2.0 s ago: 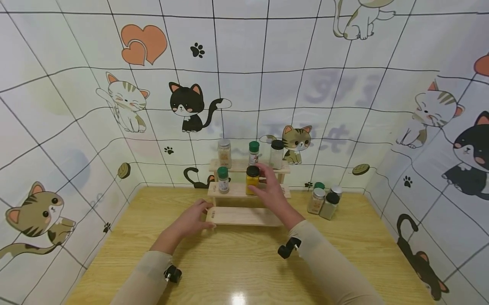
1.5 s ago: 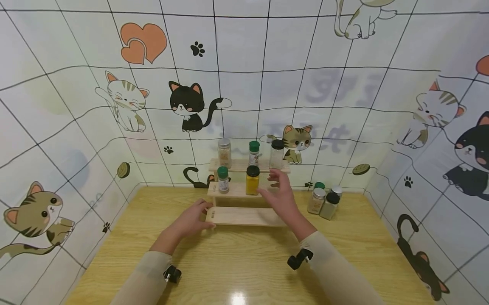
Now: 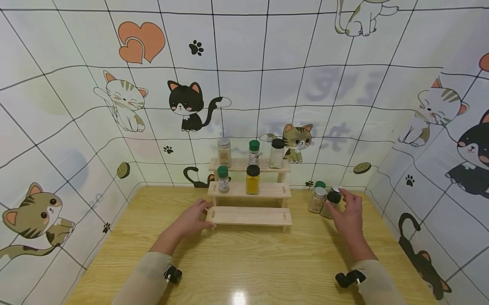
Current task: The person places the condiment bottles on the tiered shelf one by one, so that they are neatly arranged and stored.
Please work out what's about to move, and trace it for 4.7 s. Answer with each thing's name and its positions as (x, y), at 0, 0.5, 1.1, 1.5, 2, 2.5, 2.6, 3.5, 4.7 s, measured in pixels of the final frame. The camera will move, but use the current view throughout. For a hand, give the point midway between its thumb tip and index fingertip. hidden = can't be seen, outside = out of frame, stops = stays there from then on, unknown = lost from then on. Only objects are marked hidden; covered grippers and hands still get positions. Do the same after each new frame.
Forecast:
black-lidded jar of pale green spice: (330, 205) (330, 205) (332, 207) (331, 201) (312, 187) (284, 181) (282, 180) (276, 180) (277, 180)
right hand: (336, 196) (333, 199) (334, 202) (332, 196) (311, 182) (283, 175) (281, 174) (275, 173) (317, 188)

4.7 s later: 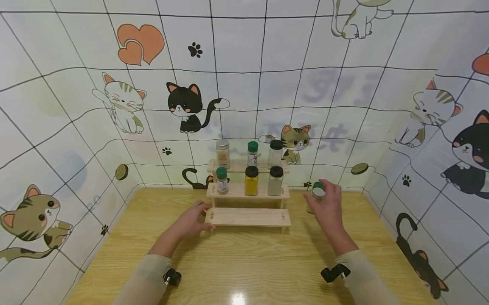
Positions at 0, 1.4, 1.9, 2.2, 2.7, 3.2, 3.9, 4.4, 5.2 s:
silver-lidded jar of tan spice: (316, 197) (315, 202) (315, 201) (313, 201) (287, 203) (255, 202) (225, 204) (219, 207) (220, 207)
right hand: (315, 188) (315, 200) (315, 199) (312, 199) (285, 201) (252, 201) (223, 202) stops

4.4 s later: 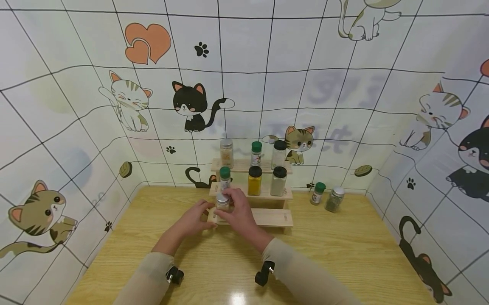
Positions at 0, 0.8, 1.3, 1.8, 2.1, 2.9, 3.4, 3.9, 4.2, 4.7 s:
silver-lidded jar of green herbs: (335, 200) (335, 200) (335, 200) (335, 200) (335, 200) (336, 198) (337, 200) (334, 202) (328, 203) (304, 207)
right hand: (221, 202) (224, 204) (256, 207) (304, 201) (334, 193) (340, 193) (339, 195) (335, 199) (327, 201) (303, 204)

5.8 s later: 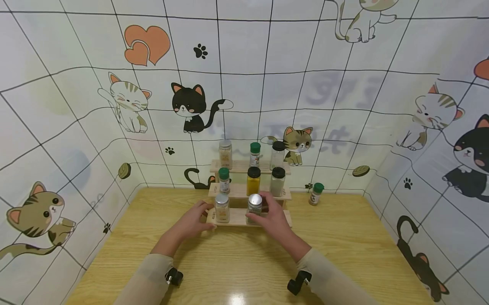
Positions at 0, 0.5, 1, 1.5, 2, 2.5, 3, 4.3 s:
small green-capped spice bottle: (316, 194) (316, 194) (316, 194) (316, 194) (316, 194) (316, 193) (317, 193) (303, 201)
right hand: (254, 205) (250, 206) (251, 206) (269, 204) (321, 188) (321, 188) (321, 188) (305, 196)

